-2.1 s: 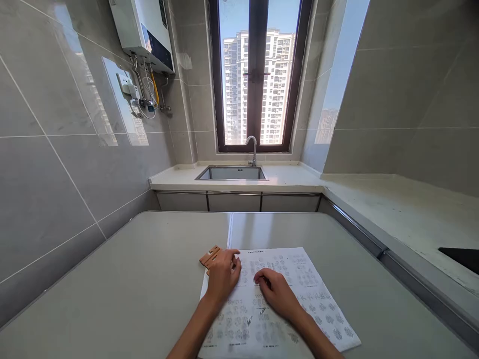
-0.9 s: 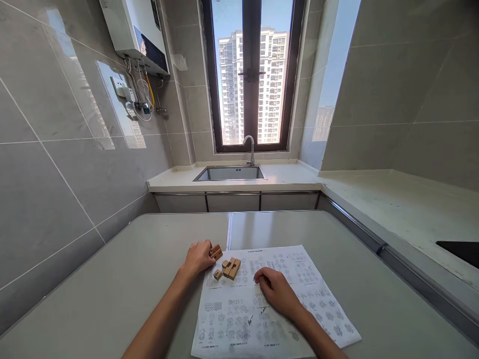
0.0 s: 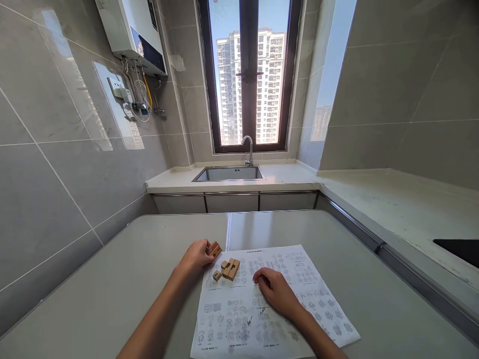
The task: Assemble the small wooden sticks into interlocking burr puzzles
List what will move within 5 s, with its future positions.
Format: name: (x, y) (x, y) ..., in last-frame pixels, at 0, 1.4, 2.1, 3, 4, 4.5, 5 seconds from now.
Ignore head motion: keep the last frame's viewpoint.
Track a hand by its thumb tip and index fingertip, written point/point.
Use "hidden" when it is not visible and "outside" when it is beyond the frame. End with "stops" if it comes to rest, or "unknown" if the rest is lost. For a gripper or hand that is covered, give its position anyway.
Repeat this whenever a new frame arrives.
dark wooden slotted piece: (214, 247) (265, 264) (262, 268) (271, 265) (268, 270) (259, 269) (248, 256)
dark wooden notched piece: (216, 250) (267, 270) (263, 273) (271, 277) (268, 281) (265, 269) (253, 264)
dark wooden notched piece: (217, 253) (265, 276) (262, 279) (258, 271) (257, 286) (255, 296) (255, 296)
left hand: (212, 260)/(211, 253) (260, 266)/(263, 254) (260, 271)/(267, 275) (252, 272)/(252, 279) (255, 285)/(257, 282) (258, 271)/(258, 279) (243, 259)/(248, 261)
right hand: (260, 279)/(255, 283) (268, 258)/(264, 264) (266, 260)/(265, 268) (274, 255)/(272, 263) (270, 257)/(271, 268) (262, 265)/(262, 271) (260, 267)/(256, 268)

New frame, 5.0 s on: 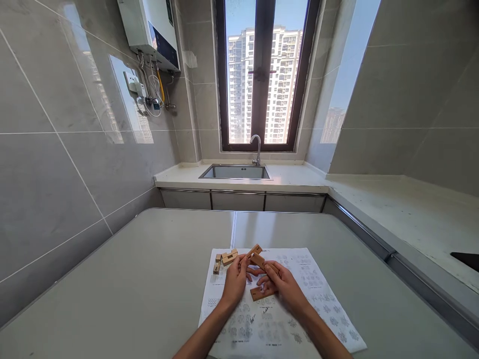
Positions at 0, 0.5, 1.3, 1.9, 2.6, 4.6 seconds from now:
left hand: (249, 256)/(253, 258) (253, 263)/(255, 255) (252, 266)/(256, 252) (252, 268)/(256, 252) (254, 268)/(259, 253) (257, 270)/(261, 255)
right hand: (266, 265)/(261, 265) (268, 264)/(265, 276) (264, 268)/(262, 278) stops

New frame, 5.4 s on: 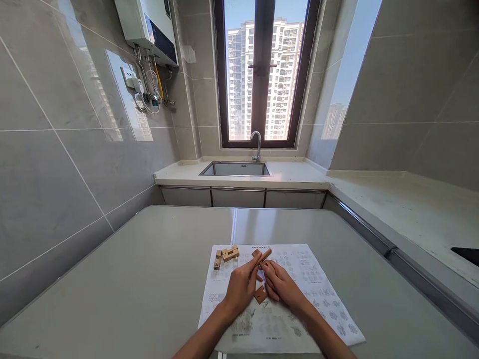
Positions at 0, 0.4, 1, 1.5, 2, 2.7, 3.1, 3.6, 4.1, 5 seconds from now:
dark wooden slotted piece: (263, 257) (264, 257) (255, 251) (247, 246) (245, 247) (250, 247) (251, 248) (252, 251) (254, 252) (259, 267)
dark wooden notched piece: (258, 256) (258, 257) (258, 261) (243, 255) (242, 257) (248, 260) (253, 262) (252, 265) (254, 267) (261, 281)
dark wooden notched piece: (260, 294) (260, 294) (260, 294) (261, 293) (264, 288) (264, 286) (284, 271) (272, 258) (285, 259) (270, 263)
left hand: (259, 268)/(264, 251) (260, 269)/(265, 253) (253, 257)/(255, 247) (243, 250)/(246, 246) (238, 252)/(240, 248) (247, 252)/(248, 245) (250, 254)/(249, 246) (251, 258)/(249, 250) (253, 258)/(251, 251) (264, 273)/(265, 264)
right hand: (263, 264)/(264, 276) (264, 264)/(265, 276) (266, 262)/(260, 267) (255, 296)/(255, 283) (255, 286)/(261, 287) (251, 291)/(259, 284) (280, 252)/(279, 248) (280, 255)/(281, 247) (286, 249)/(282, 249) (272, 258)/(265, 264)

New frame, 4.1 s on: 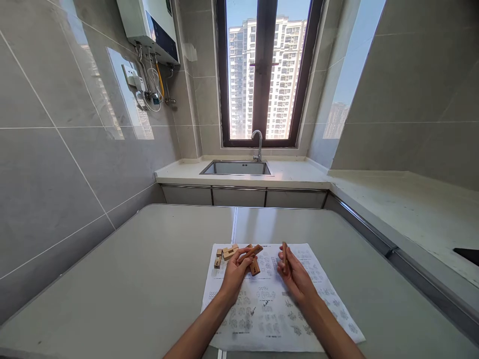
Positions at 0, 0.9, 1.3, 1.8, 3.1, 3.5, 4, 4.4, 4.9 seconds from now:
dark wooden slotted piece: (254, 250) (259, 266) (257, 261) (255, 260) (251, 262) (289, 245) (307, 250) stops
dark wooden notched piece: (254, 265) (261, 280) (255, 273) (253, 272) (248, 266) (288, 246) (304, 248) (306, 252) (306, 252)
dark wooden notched piece: (285, 258) (270, 262) (266, 257) (261, 262) (257, 263) (292, 245) (303, 251) stops
light wooden notched block: (218, 259) (218, 259) (218, 259) (218, 259) (218, 259) (218, 259) (218, 259) (227, 261) (239, 264)
left hand: (253, 257)/(251, 250) (264, 272)/(265, 263) (258, 267)/(259, 258) (253, 265)/(257, 251) (231, 247)/(252, 251) (238, 248)/(252, 254) (256, 259)/(261, 265) (241, 256)/(240, 246) (237, 255)/(234, 250)
right hand: (286, 248)/(282, 248) (272, 257)/(265, 263) (272, 256)/(264, 257) (267, 263)/(263, 266) (260, 270)/(258, 280) (288, 249)/(287, 250) (300, 248)/(300, 250) (293, 248)/(294, 252) (275, 257)/(277, 259)

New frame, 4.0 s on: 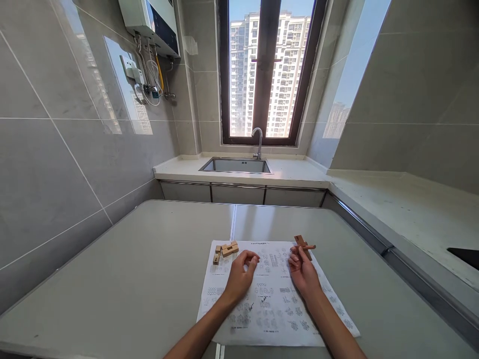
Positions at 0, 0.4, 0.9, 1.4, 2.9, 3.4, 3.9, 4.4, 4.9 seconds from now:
light wooden notched block: (217, 255) (226, 257) (238, 260) (251, 264) (246, 262) (251, 249) (249, 250) (245, 254) (254, 256)
light wooden notched block: (228, 247) (232, 244) (233, 247) (255, 269) (256, 266) (255, 260) (249, 273) (258, 261) (253, 269)
light wooden slotted block: (231, 250) (235, 247) (234, 250) (256, 260) (257, 253) (258, 277) stops
left hand: (255, 256)/(259, 261) (239, 252)/(238, 243) (235, 252)/(233, 247) (261, 280)/(260, 256) (249, 263)/(245, 262) (252, 254)/(250, 259) (244, 245)/(244, 249) (242, 242)/(245, 247) (255, 257)/(260, 268)
right hand: (298, 245)/(298, 247) (291, 246)/(292, 249) (274, 254)/(275, 256) (264, 260)/(266, 255) (260, 272)/(260, 251) (258, 275)/(257, 251) (256, 278)/(249, 268) (268, 257)/(264, 252) (262, 264)/(259, 264)

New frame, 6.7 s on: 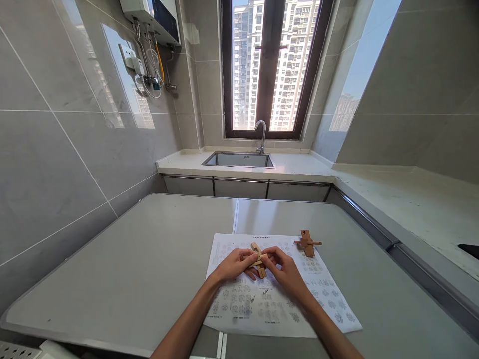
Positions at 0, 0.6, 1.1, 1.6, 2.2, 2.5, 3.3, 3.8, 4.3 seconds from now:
light wooden notched block: (255, 249) (256, 249) (256, 250) (257, 252) (248, 240) (250, 243) (261, 255) (263, 257) (265, 260)
light wooden notched block: (257, 261) (259, 261) (260, 262) (262, 251) (249, 237) (250, 239) (262, 251) (262, 251) (268, 256)
light wooden slotted block: (261, 272) (261, 272) (261, 272) (261, 272) (259, 255) (260, 254) (265, 260) (263, 261) (268, 262)
left hand: (261, 255)/(264, 266) (262, 256)/(262, 266) (263, 257)/(264, 266) (266, 270)/(263, 246) (254, 247)/(249, 234) (258, 252)/(250, 234) (265, 267)/(263, 243) (269, 272)/(265, 245) (266, 272)/(269, 247)
right hand: (263, 257)/(262, 256) (264, 256)/(264, 258) (265, 255)/(266, 260) (274, 246)/(269, 253) (263, 263)/(257, 250) (261, 257)/(259, 253) (272, 250)/(265, 247) (271, 250)/(266, 250) (271, 248)/(268, 263)

